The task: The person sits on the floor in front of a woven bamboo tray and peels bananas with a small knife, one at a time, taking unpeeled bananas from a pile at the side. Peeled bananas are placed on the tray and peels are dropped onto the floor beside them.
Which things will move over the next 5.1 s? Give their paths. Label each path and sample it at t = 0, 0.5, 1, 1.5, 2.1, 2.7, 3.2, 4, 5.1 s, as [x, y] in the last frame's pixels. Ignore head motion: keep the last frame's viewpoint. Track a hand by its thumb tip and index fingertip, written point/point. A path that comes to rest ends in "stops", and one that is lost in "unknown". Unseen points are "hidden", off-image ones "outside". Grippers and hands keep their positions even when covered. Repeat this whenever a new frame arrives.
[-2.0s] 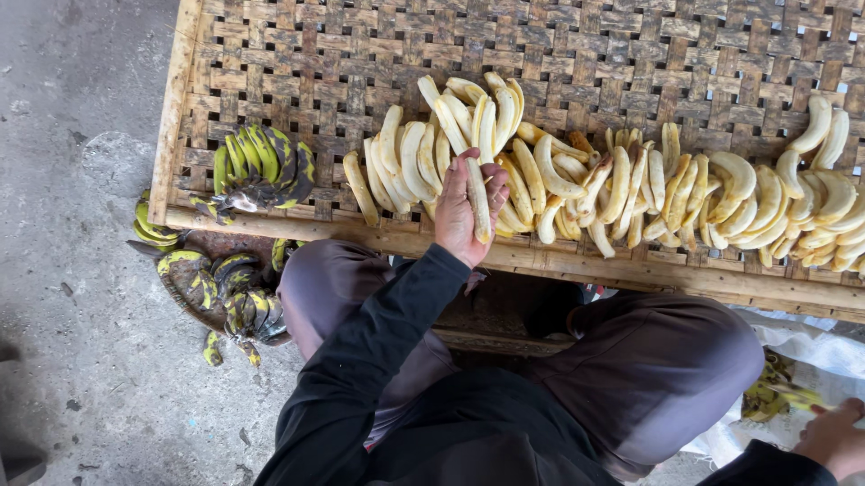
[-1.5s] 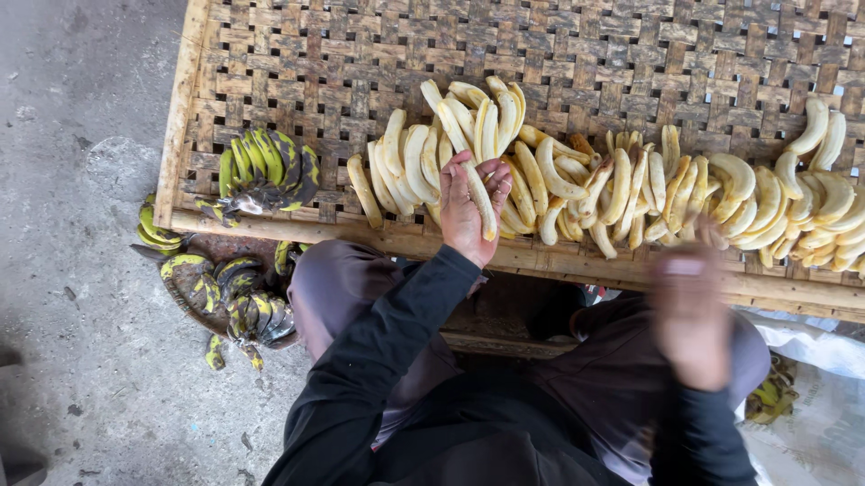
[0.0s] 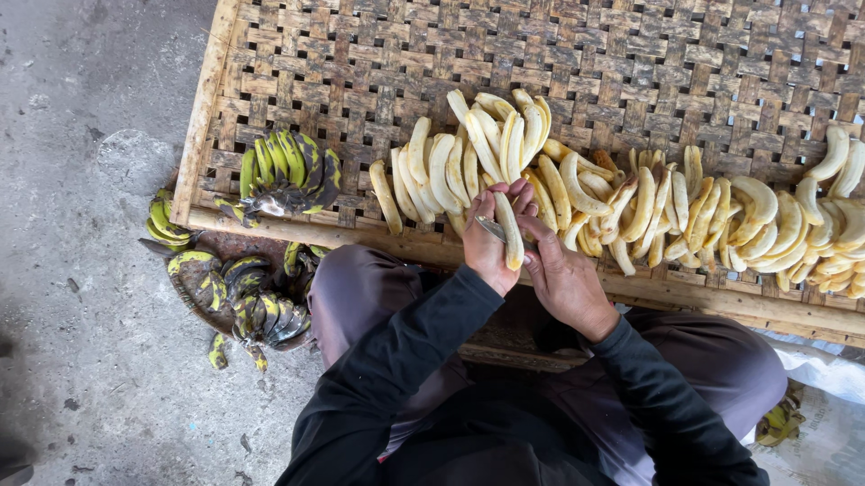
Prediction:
small knife: [493, 229] [493, 215] [534, 190] [687, 204] [841, 248] [838, 259] [780, 278] [705, 330] [791, 330]
peeled banana: [510, 229] [511, 244] [533, 241] [536, 167] [546, 189] stops
dark-patched banana: [236, 212] [236, 212] [236, 212] [236, 212] [222, 223] [178, 256] [140, 345] [683, 319] [692, 341]
left hand: [485, 193]/[502, 190] [492, 205]/[508, 203] [510, 195]/[542, 197] [573, 169]/[568, 159] [287, 150]/[272, 122] [210, 254]/[179, 265] [150, 316]/[139, 305] [657, 338]/[667, 295] [692, 341]/[704, 321]
right hand: [523, 254]/[527, 217] [518, 240]/[519, 207] [562, 232]/[552, 192] [690, 239]/[704, 202] [837, 294]/[854, 257] [838, 311]/[864, 273] [780, 318]/[797, 287] [724, 369]/[732, 308] [831, 344]/[771, 345]

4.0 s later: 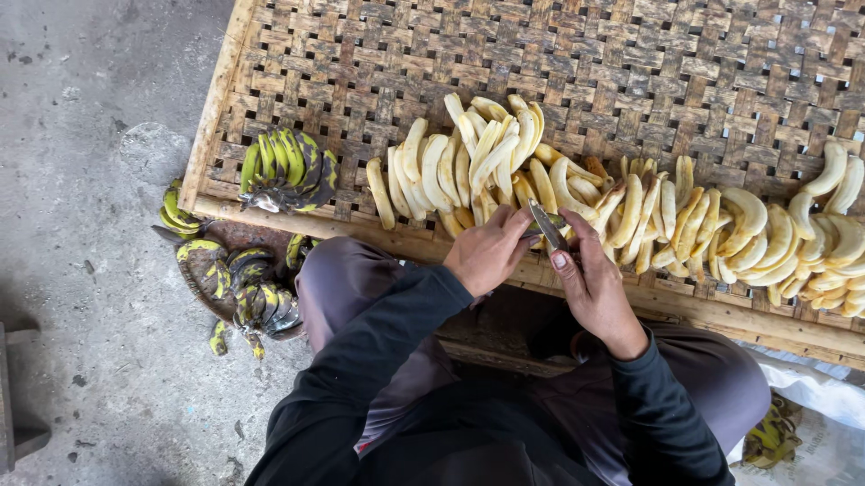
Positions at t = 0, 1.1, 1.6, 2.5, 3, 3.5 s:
small knife: [546, 227] [603, 226] [544, 250] [539, 219] [542, 218] [591, 208]
dark-patched banana: [543, 227] [522, 225] [507, 239] [505, 237] [513, 239] [535, 232]
left hand: [527, 243]/[531, 208] [535, 234]/[530, 210] [481, 223]/[501, 219] [475, 221]/[489, 219] [487, 219]/[504, 222] [532, 241]/[524, 204]
right hand: [555, 253]/[566, 211] [622, 232]/[594, 241] [530, 266]/[552, 234] [514, 232]/[522, 221] [519, 236]/[528, 222] [559, 225]/[565, 213]

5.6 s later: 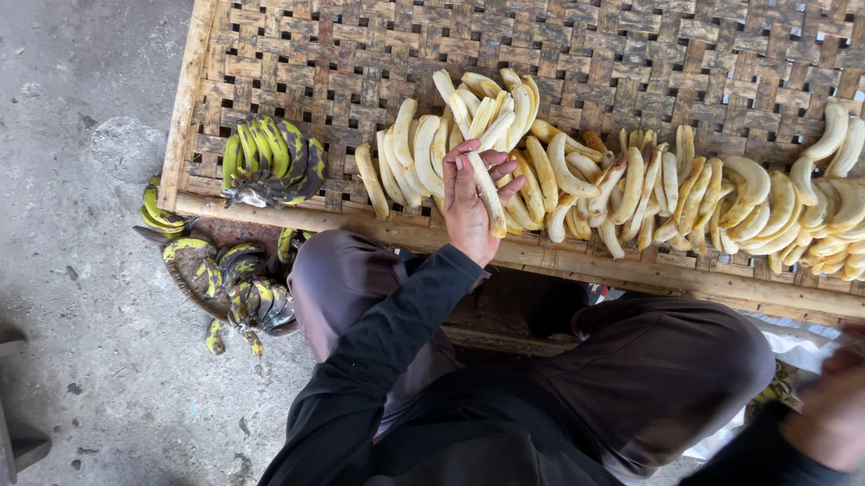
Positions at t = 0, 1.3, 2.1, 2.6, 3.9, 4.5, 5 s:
small knife: hidden [445, 228] [445, 209] [572, 158] [699, 176] [700, 190] [597, 259]
dark-patched banana: [487, 192] [470, 222] [474, 240] [472, 168] [511, 162] stops
green banana: [230, 159] [230, 159] [230, 159] [230, 159] [226, 167] [108, 215] [572, 222]
left hand: [460, 162]/[475, 147] [433, 191]/[451, 186] [458, 203]/[470, 202] [481, 158]/[478, 138] [225, 182]/[207, 183] [128, 207]/[70, 219] [590, 264]/[589, 224]

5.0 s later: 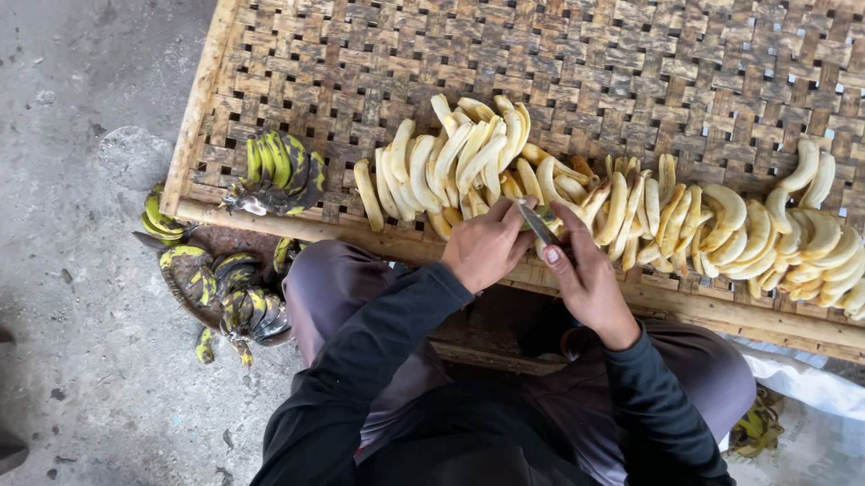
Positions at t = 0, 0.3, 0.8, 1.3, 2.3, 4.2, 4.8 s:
small knife: [537, 225] [539, 217] [521, 218] [551, 213] [526, 226] hidden [393, 254]
green banana: [538, 216] [542, 213] [527, 224] [523, 221] [494, 226] [429, 213] [392, 211]
left hand: [534, 233]/[531, 195] [532, 234]/[538, 195] [513, 244]/[518, 215] [517, 230]/[521, 201] [481, 219]/[494, 208] [410, 186]/[428, 167] [363, 184]/[388, 171]
right hand: [549, 249]/[561, 205] [549, 240]/[561, 199] [529, 240]/[541, 215] [560, 219]/[540, 224] [512, 233]/[522, 217] unknown

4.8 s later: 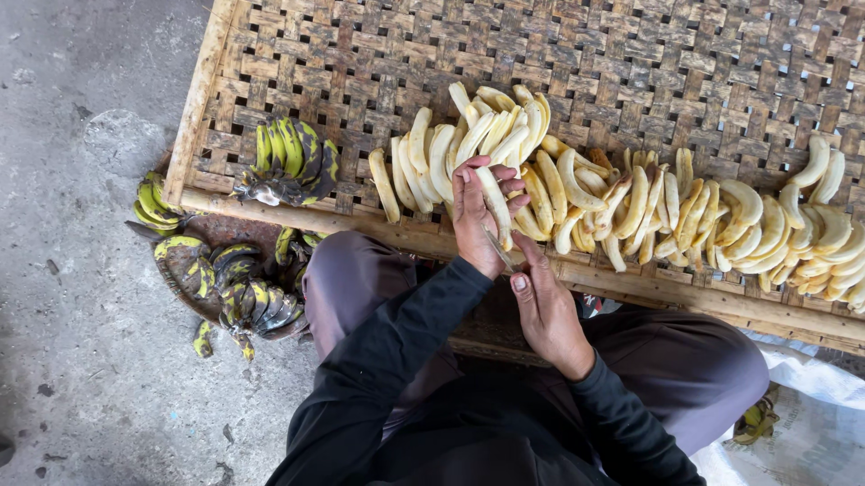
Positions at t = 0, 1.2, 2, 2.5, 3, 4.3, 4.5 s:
small knife: [499, 251] [501, 219] [600, 185] [718, 210] [723, 215] [690, 259] [674, 258]
green banana: [496, 205] [518, 242] [524, 197] [517, 155] stops
green banana: [264, 149] [264, 149] [264, 149] [271, 151] [278, 154] [578, 237] [577, 241]
left hand: [464, 175]/[486, 161] [508, 205]/[528, 207] [544, 172]/[543, 167] [352, 84]/[337, 81] [295, 177]/[293, 183] [659, 285]/[650, 254] [644, 286]/[635, 251]
right hand: [516, 275]/[523, 233] [528, 245]/[538, 218] [610, 227]/[616, 181] [717, 247]/[742, 205] [726, 253]/[746, 209] [698, 285]/[721, 242] [679, 281]/[706, 246]

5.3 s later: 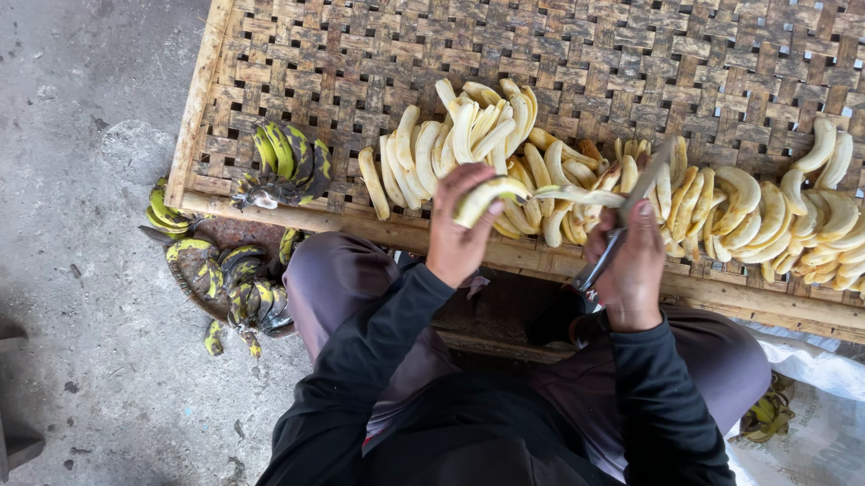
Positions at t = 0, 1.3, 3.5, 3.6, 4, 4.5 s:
small knife: [634, 200] [590, 215] hidden hidden [500, 121] [526, 109]
green banana: [487, 196] [527, 247] [533, 120] [529, 107] [492, 70] [535, 87]
left hand: [500, 203]/[490, 169] [506, 228]/[514, 220] [513, 82]/[528, 70] [505, 68]/[520, 54] [459, 34]/[478, 22] [506, 48]/[525, 40]
right hand: [649, 203]/[621, 203] [555, 231]/[555, 224] [787, 263]/[812, 243] [654, 215]/[659, 182] [517, 143]/[523, 103] [548, 135]/[562, 94]

